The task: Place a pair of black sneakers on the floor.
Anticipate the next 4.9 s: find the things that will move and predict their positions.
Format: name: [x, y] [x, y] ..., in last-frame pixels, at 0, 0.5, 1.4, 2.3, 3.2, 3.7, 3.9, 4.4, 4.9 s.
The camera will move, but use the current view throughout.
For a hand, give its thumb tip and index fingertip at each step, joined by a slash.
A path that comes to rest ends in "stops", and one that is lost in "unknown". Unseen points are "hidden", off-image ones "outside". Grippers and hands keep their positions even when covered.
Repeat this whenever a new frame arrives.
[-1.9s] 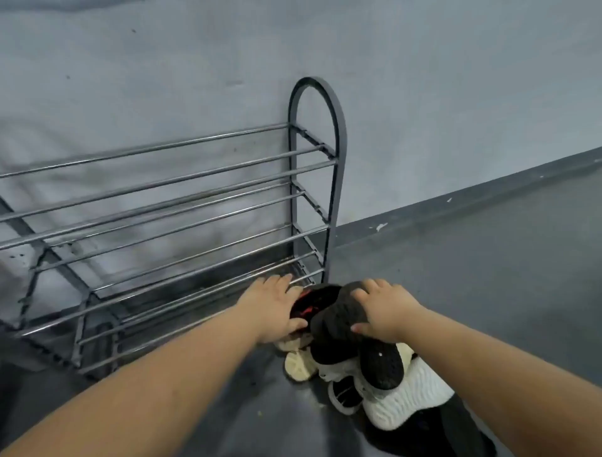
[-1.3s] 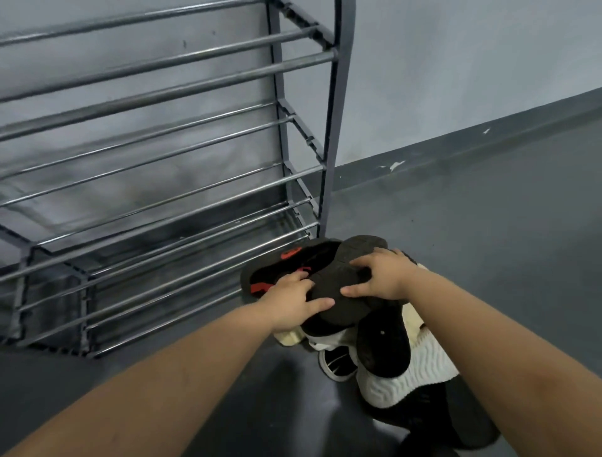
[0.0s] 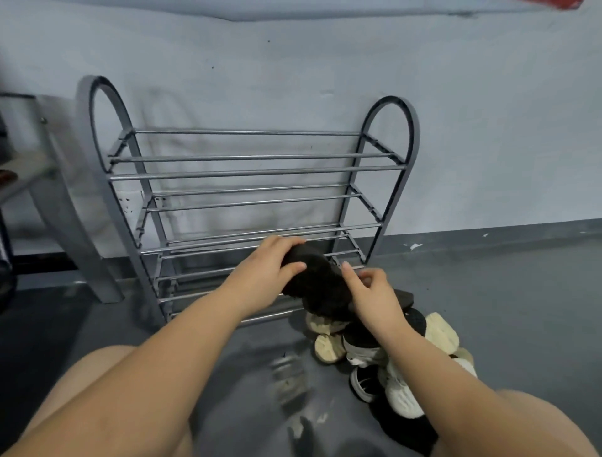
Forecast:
black sneaker with white pattern: [320, 282] [327, 284] [286, 305] [209, 387] [194, 372] stops
black sneaker with orange marks: [401, 300] [401, 300] [401, 300] [401, 300] [401, 300] [401, 300] [401, 300] [401, 300] [381, 305]
left hand: [303, 260]/[305, 235] [323, 263]/[317, 250] [285, 325]/[279, 316] [202, 391]/[202, 394] [273, 374]/[266, 346] [331, 371]/[325, 338] [348, 355]/[343, 325] [357, 311]/[349, 296] [355, 310]/[353, 309]
right hand: [343, 263]/[350, 276] [332, 272]/[326, 280] [287, 325]/[285, 309] [210, 387]/[213, 387] [300, 374]/[306, 338] [395, 367]/[410, 343] [394, 354]/[410, 336] [379, 311]/[392, 314] [377, 310]/[388, 313]

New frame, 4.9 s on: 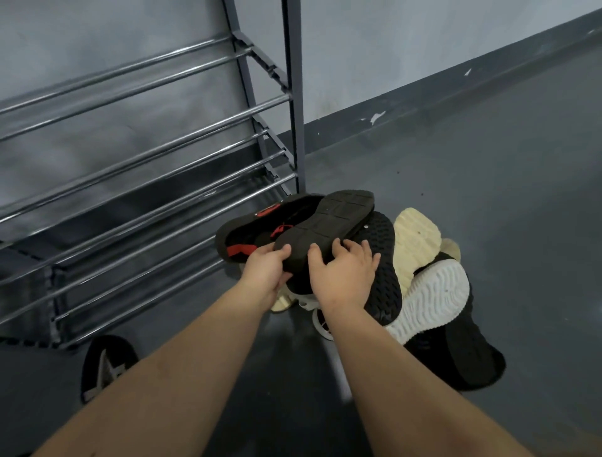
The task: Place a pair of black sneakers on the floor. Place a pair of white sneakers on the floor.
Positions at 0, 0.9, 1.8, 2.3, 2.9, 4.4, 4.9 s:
black sneaker with orange marks: [325, 229] [190, 356] [116, 378] [137, 399] [149, 385] [153, 359] [153, 359]
white knit sneaker with black sole: [380, 268] [380, 268] [380, 268] [380, 268] [380, 268] [380, 268] [368, 265]
left hand: [289, 249]/[290, 244] [136, 419]/[128, 364] [109, 450]/[125, 403] [120, 447]/[140, 437] [144, 413]/[144, 415] [280, 369]/[274, 314] [354, 308]/[346, 291]
right hand: [317, 242]/[339, 237] [157, 330]/[167, 378] [83, 409]/[100, 402] [133, 441]/[133, 416] [164, 404]/[163, 394] [369, 319]/[380, 273] [393, 299]/[401, 286]

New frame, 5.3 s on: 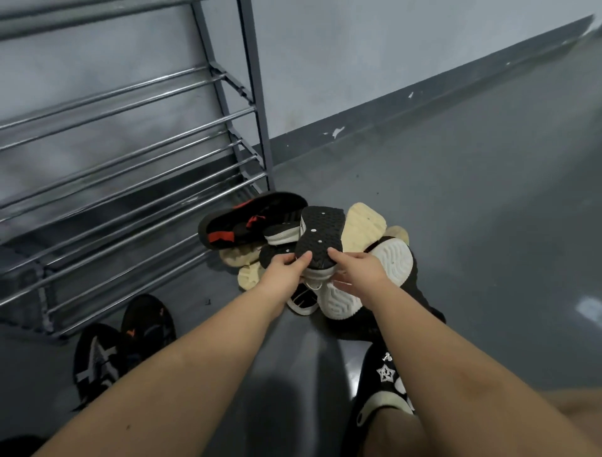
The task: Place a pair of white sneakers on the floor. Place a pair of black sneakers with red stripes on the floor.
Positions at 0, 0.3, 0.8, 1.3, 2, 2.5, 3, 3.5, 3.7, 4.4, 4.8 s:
white knit sneaker with black sole: [320, 241] [274, 253] [194, 326] [147, 343] [168, 346] [190, 328] [186, 326] [187, 333] stops
left hand: [310, 253]/[301, 258] [246, 275]/[243, 266] [175, 355]/[167, 323] [96, 342]/[149, 349] [156, 363]/[160, 353] [188, 343]/[192, 329] [187, 347]/[191, 337] [198, 365]/[193, 328] [212, 372]/[210, 332] [195, 260]/[186, 225] [210, 243]/[199, 226]
right hand: [325, 249]/[329, 261] [258, 276]/[262, 281] [179, 295]/[176, 339] [139, 345]/[136, 366] [176, 354]/[181, 352] [203, 336]/[210, 331] [195, 333]/[208, 330] [224, 345]/[231, 317] [239, 350]/[244, 317] [242, 243]/[247, 212] [227, 217]/[236, 198]

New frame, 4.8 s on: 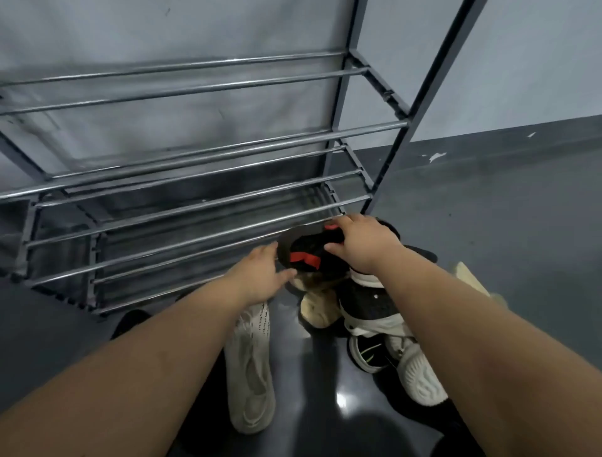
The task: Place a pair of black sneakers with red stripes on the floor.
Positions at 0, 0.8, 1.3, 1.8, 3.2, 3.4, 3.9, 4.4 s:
black sneaker with red stripes: [329, 247] [332, 249] [300, 257] [239, 352] [276, 346] [289, 366] [307, 380] [308, 401]
left hand: [296, 268]/[282, 239] [302, 245]/[290, 228] [261, 238]/[254, 204] [102, 297]/[121, 274] [241, 375]/[257, 395] [260, 400]/[266, 403] [284, 408]/[289, 416] [281, 438]/[288, 449]
right hand: [324, 243]/[334, 219] [304, 240]/[320, 225] [279, 228]/[291, 215] [243, 326]/[250, 307] [292, 365]/[286, 353] [304, 382]/[297, 377] [325, 391]/[320, 391] [326, 419]/[323, 412]

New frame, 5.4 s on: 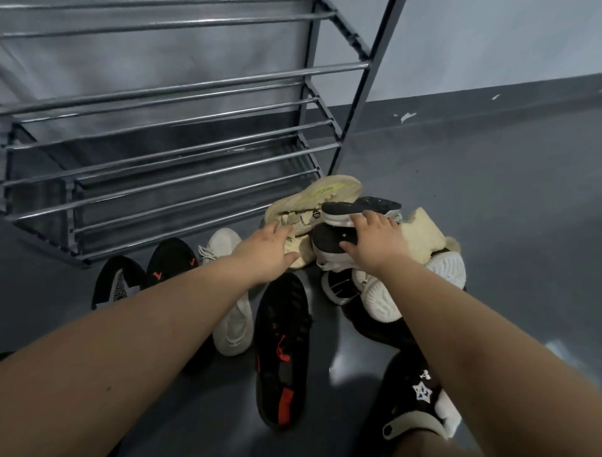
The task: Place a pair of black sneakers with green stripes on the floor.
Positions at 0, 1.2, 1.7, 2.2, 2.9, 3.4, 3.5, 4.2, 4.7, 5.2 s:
black sneaker with green stripes: [361, 210] [358, 197] [318, 200] [188, 243] [225, 263] [231, 253] [224, 237] [235, 219] [226, 279] [223, 379]
left hand: [300, 250]/[292, 218] [342, 194]/[338, 178] [289, 150]/[287, 128] [31, 79]/[64, 101] [124, 237]/[141, 184] [181, 233]/[177, 224] [168, 212]/[164, 215] [175, 218]/[189, 241] [165, 302]/[177, 298] [163, 398]/[170, 385]
right hand: [340, 238]/[352, 211] [356, 182]/[364, 174] [314, 136]/[317, 154] [138, 243]/[184, 207] [204, 234]/[219, 221] [267, 194]/[285, 191] [291, 164]/[307, 169] [225, 236]/[213, 248] [225, 283]/[221, 295] [246, 356]/[253, 346]

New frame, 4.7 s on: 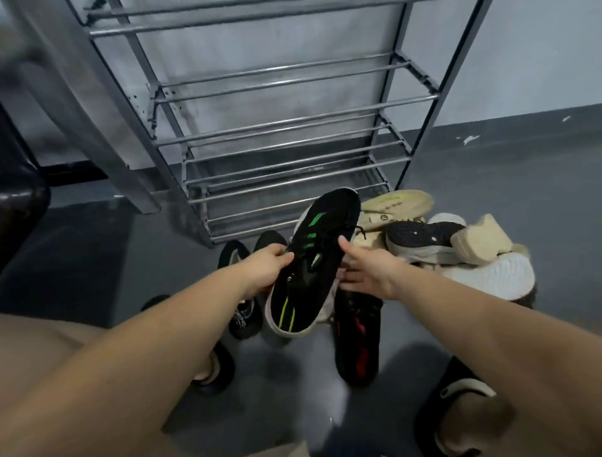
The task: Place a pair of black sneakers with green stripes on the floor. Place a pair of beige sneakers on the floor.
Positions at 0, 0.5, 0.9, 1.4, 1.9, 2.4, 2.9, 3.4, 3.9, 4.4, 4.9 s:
black sneaker with green stripes: [313, 262] [302, 351] [292, 365] stops
beige sneaker with cream sole: [481, 240] [481, 240] [481, 240] [481, 240] [481, 240] [489, 236] [466, 198] [332, 222] [307, 268] [310, 291] [363, 308]
left hand: [292, 253]/[294, 256] [279, 327]/[279, 325] [272, 331]/[269, 312] [343, 299]/[343, 269] [417, 267]/[419, 239] [472, 243]/[453, 231] [451, 211]/[449, 186] [300, 225]/[328, 251] [306, 275]/[289, 272] [301, 304]/[307, 304] [350, 317]/[359, 320]
right hand: [334, 241]/[327, 253] [337, 309]/[339, 307] [330, 311]/[335, 296] [380, 295]/[382, 264] [478, 267]/[487, 245] [480, 237]/[479, 257] [475, 198]/[444, 215] [325, 223]/[314, 244] [303, 276]/[303, 286] [313, 309]/[314, 310] [365, 296]/[370, 302]

